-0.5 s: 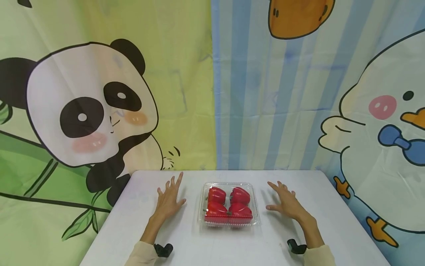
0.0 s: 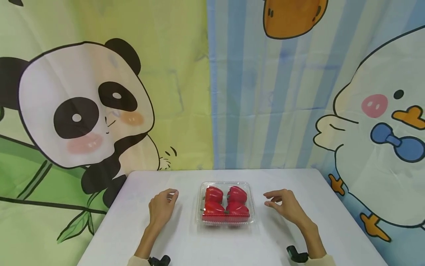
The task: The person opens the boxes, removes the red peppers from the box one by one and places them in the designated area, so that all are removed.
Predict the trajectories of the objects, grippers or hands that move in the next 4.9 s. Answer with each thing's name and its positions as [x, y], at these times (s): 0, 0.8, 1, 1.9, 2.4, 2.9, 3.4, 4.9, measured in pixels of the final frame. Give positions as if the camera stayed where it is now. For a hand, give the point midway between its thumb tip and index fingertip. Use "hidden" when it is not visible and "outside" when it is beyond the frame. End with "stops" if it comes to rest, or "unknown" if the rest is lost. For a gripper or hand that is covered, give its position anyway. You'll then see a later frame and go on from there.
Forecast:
left hand: [176, 193] [176, 198] [185, 203] [253, 236] [256, 228] [256, 226] stops
right hand: [263, 202] [256, 223] [255, 225] [256, 223] [256, 223] [255, 222] stops

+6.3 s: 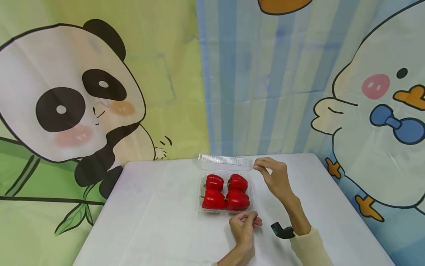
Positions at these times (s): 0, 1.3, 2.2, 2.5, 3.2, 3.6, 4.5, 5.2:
clear plastic box lid: [226, 163] [222, 158] [220, 168] stops
left hand: [256, 214] [255, 221] [250, 232] [230, 237] [184, 206] [188, 191] [194, 187] [194, 186]
right hand: [253, 168] [246, 160] [243, 168] [243, 168] [243, 167] [247, 168] [249, 173] [242, 179]

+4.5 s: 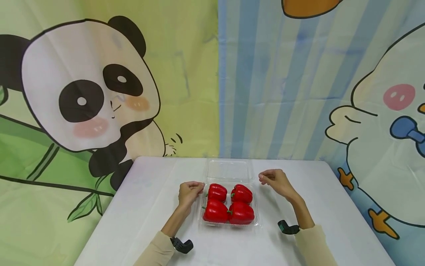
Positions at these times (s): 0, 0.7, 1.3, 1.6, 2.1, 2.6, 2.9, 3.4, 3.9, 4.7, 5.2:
right hand: [258, 177] [251, 182] [246, 186] [245, 188] [244, 192] [244, 196] [244, 200] [241, 209] [240, 213] stops

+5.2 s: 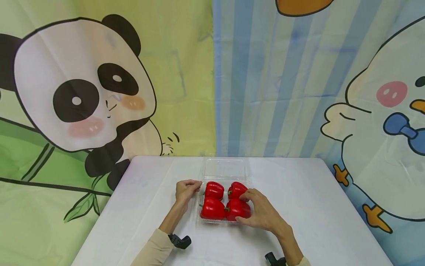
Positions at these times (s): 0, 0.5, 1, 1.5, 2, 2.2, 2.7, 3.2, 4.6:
red bell pepper: [238, 210] [238, 210] [238, 210] [237, 210] [237, 210] [237, 210] [237, 208] [239, 207] [259, 188]
right hand: [236, 211] [235, 211] [234, 211] [234, 210] [234, 210] [233, 209] [234, 207] [237, 205] [255, 185]

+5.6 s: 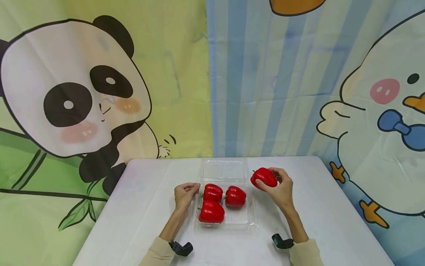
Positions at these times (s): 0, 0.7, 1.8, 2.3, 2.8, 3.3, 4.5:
red bell pepper: [264, 179] [267, 176] [268, 174] [268, 172] [268, 170] stops
right hand: [263, 175] [267, 172] [269, 170] [269, 168] stops

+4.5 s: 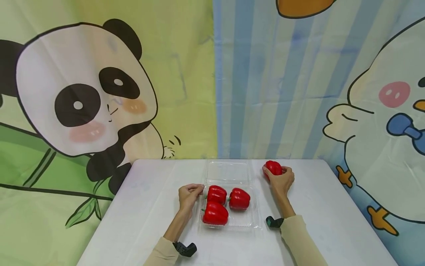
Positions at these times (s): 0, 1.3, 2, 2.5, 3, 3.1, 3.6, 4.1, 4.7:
right hand: [274, 168] [274, 166] [253, 181] [244, 189] [240, 195] [239, 196] [237, 199] stops

